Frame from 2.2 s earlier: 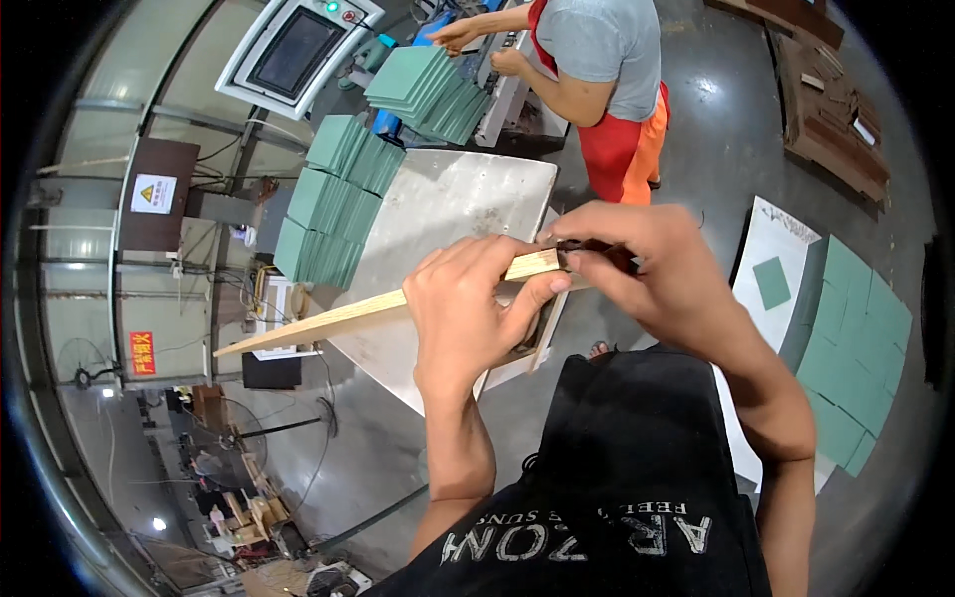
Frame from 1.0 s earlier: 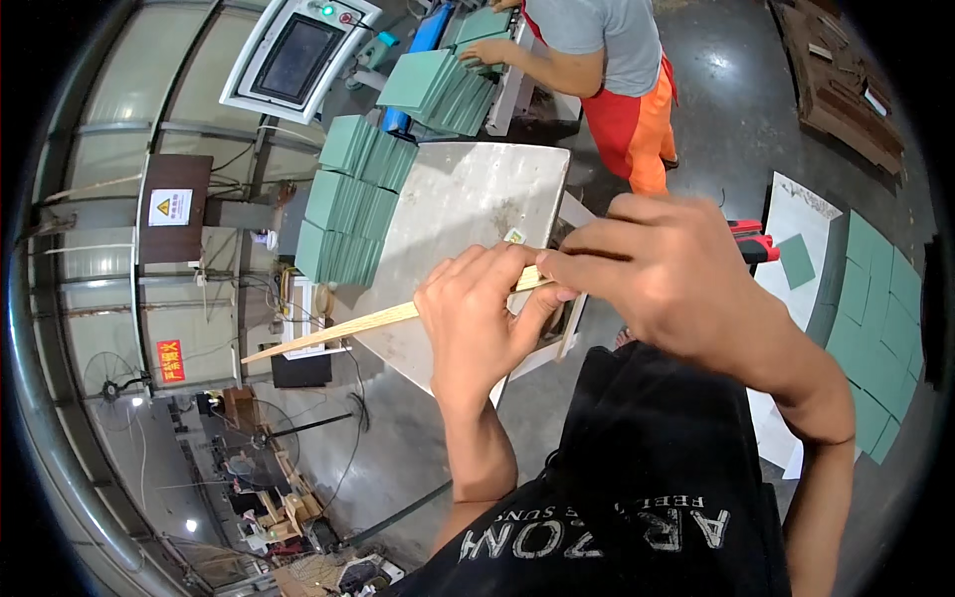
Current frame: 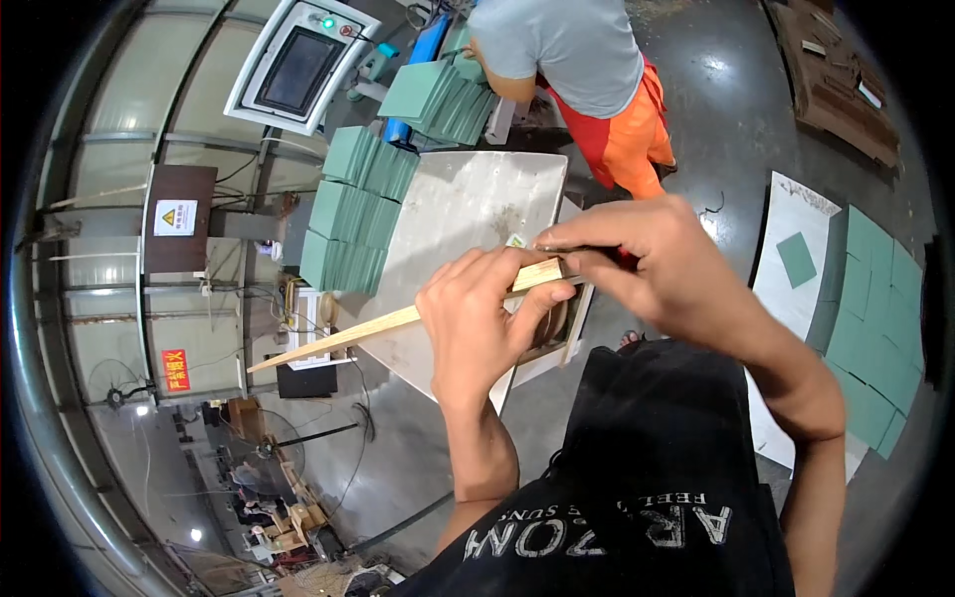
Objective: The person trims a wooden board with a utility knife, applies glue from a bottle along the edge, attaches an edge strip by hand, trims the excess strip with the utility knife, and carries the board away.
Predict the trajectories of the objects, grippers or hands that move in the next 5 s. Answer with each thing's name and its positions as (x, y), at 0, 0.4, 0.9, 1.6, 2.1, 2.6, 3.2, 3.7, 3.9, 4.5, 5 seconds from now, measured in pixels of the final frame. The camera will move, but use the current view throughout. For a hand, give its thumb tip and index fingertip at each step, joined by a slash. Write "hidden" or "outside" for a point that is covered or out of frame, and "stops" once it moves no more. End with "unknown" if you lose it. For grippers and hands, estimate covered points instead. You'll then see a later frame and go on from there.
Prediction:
light wooden board: (400, 318) (406, 312) (396, 315) (392, 336) (456, 385) (482, 381) (478, 375) (477, 372) (478, 371) (505, 385) (517, 379)
red and black utility knife: (615, 258) (717, 262) (707, 224) (647, 226) (650, 292) (681, 309) (569, 202) (557, 182) (569, 184) (665, 527) (689, 473)
small white glue bottle: (516, 242) (516, 242) (516, 242) (516, 242) (516, 242) (516, 242) (525, 229) (535, 188) (535, 188) hidden hidden
left hand: (574, 286)/(532, 263) (567, 284)/(524, 264) (553, 285)/(515, 263) (525, 343)/(522, 300) (582, 442)/(620, 396) (629, 444)/(646, 419) (643, 437)/(655, 417) (637, 442)/(645, 411) (630, 435)/(625, 382) (583, 308)/(568, 266) (567, 294)/(551, 254)
right hand: (582, 271)/(554, 248) (587, 282)/(561, 266) (574, 278)/(563, 269) (614, 246)/(599, 238) (633, 300)/(636, 289) (663, 315)/(662, 301) (543, 226)/(528, 211) (544, 196)/(542, 170) (558, 197)/(561, 173) (691, 485)/(683, 496) (673, 468)/(676, 457)

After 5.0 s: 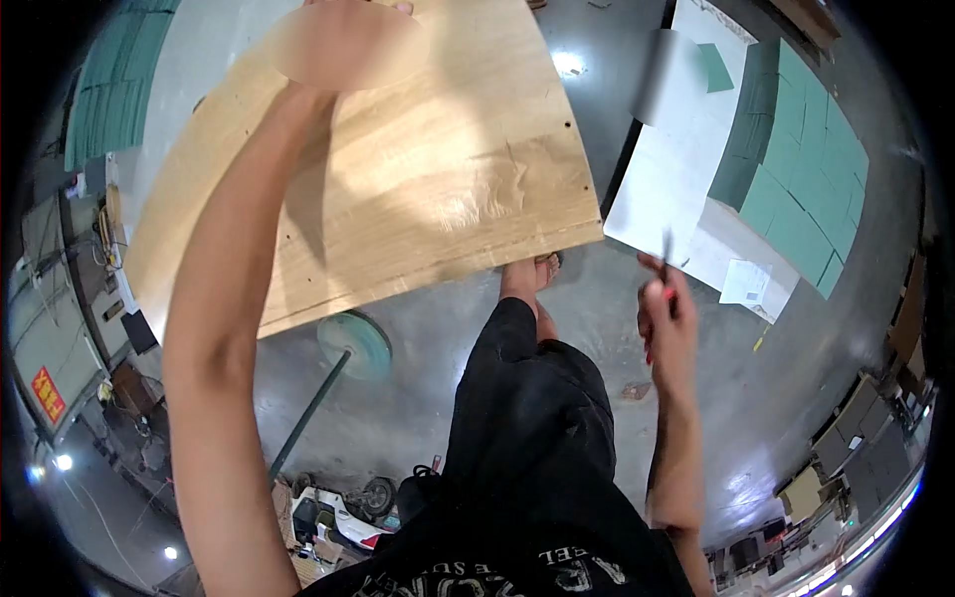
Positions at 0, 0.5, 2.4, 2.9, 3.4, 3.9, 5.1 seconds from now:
light wooden board: (336, 172) (364, 193) hidden hidden hidden (373, 154) (346, 145)
red and black utility knife: (667, 287) (643, 238) (633, 252) (631, 254) (620, 214) hidden (654, 240)
right hand: (643, 280)/(635, 263) (616, 225)/(604, 230) (610, 254)/(625, 235) (610, 260)/(627, 239) (603, 217)/(618, 201) (605, 146)/(601, 127) (591, 279)/(578, 267)

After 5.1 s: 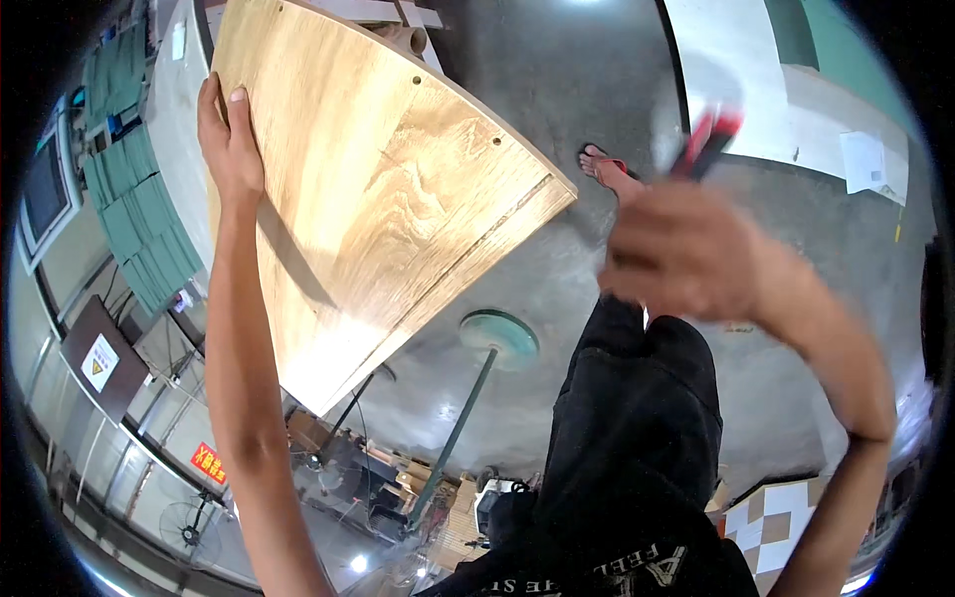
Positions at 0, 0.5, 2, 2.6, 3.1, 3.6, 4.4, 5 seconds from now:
light wooden board: (336, 201) (332, 202) (342, 193) (335, 206) (301, 223) (306, 237) (351, 254) (334, 267)
red and black utility knife: (698, 152) (665, 88) hidden (574, 2) (601, 138) outside outside outside
left hand: (242, 86)/(219, 74) (237, 85)/(214, 74) (250, 80)/(222, 70) (241, 99)/(218, 84) (274, 94)/(235, 81) (304, 76)/(257, 65) (376, 212)/(338, 225) (400, 318)/(402, 338)
right hand: (626, 248)/(598, 238) (595, 172)/(557, 182) (534, 103)/(497, 93) (489, 122)/(473, 110) (552, 161)/(566, 135) outside outside outside

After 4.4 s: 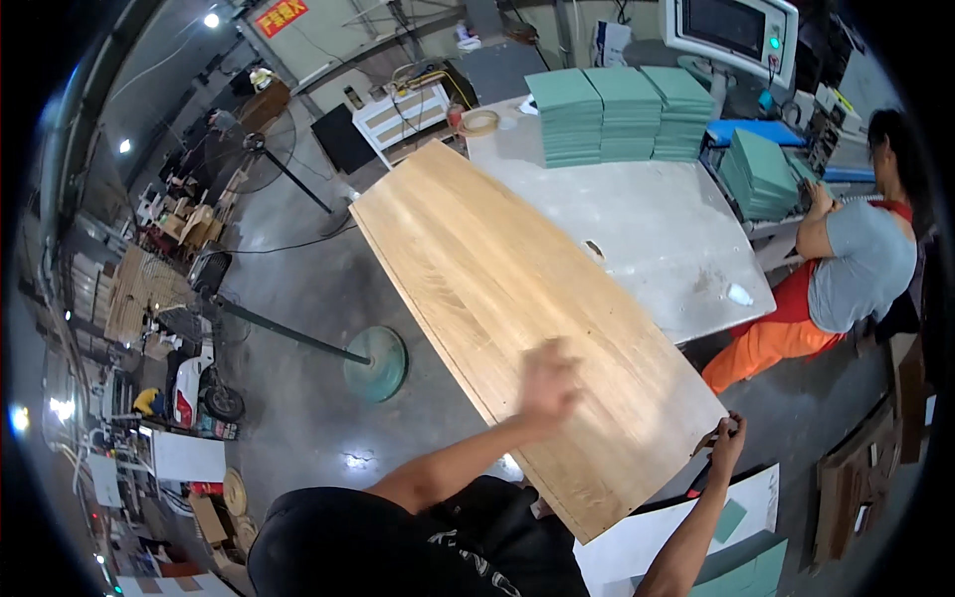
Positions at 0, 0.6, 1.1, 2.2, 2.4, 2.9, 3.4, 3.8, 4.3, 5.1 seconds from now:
light wooden board: (515, 306) (529, 326) (578, 346) (649, 369) (649, 365) (647, 364) (651, 365) (651, 365) (653, 365) (687, 370)
red and black utility knife: (710, 455) (691, 461) (629, 566) (723, 472) (725, 470) (723, 472) (722, 467) (717, 467) (707, 476) (719, 446)
left hand: (576, 391)/(572, 359) (466, 352)/(439, 341) (701, 445)/(705, 422) (703, 455)/(693, 432) (705, 452)/(693, 430) (703, 454)/(692, 432) (704, 456)/(695, 432) (702, 456)/(694, 431) (696, 455)/(690, 431) (705, 439)/(694, 419)
right hand: (725, 418)/(729, 414) (712, 419)/(716, 416) (670, 525)/(655, 536) (731, 477)/(733, 471) (734, 473)/(735, 468) (733, 476)/(735, 470) (728, 470)/(731, 465) (724, 471)/(728, 465) (712, 476)/(718, 481) (715, 441)/(713, 432)

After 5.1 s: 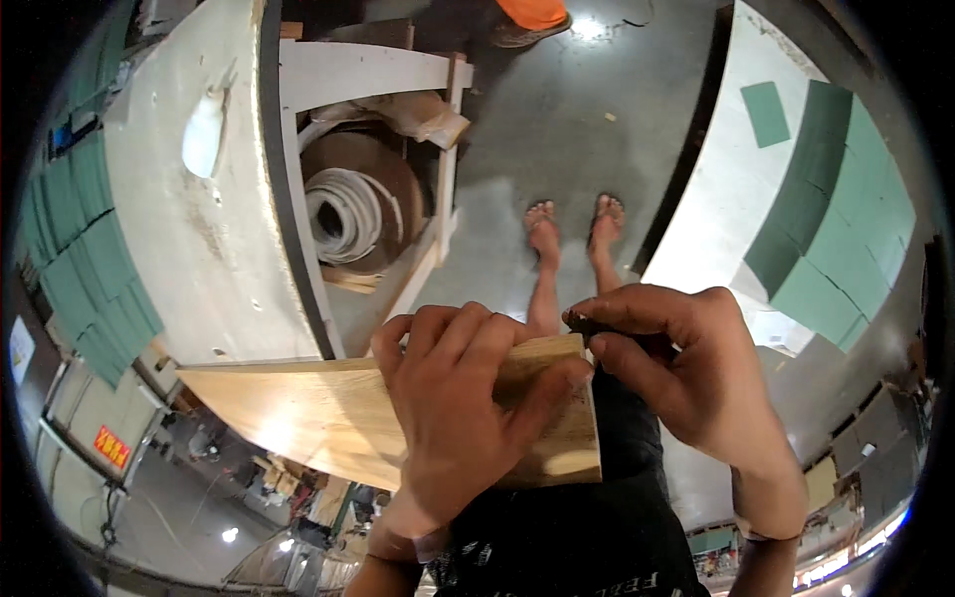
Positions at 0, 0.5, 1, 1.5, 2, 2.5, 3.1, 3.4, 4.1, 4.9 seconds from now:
light wooden board: (366, 418) (329, 419) (308, 414) (307, 414) (323, 422) (363, 378) (338, 389) (335, 430) (319, 386) (285, 360)
red and black utility knife: (627, 337) (609, 348) (596, 356) (617, 425) (629, 468) (635, 495) (610, 506) (570, 572) (324, 422) (231, 357)
left hand: (577, 368)/(518, 348) (546, 384)/(507, 365) (548, 382)/(496, 363) (553, 377)/(497, 362) (550, 353)/(495, 330) (534, 464)/(516, 447) (487, 544)/(489, 536) (521, 542)/(529, 520) (480, 491)/(497, 477) (324, 402)/(333, 378)
right hand: (604, 348)/(587, 319) (599, 368)/(577, 343) (582, 360)/(569, 331) (582, 372)/(564, 347) (579, 431)/(582, 398) (588, 454)/(594, 440) (623, 420)/(651, 397) (554, 460)/(567, 433) (363, 312)/(331, 296) (479, 102)/(504, 80)

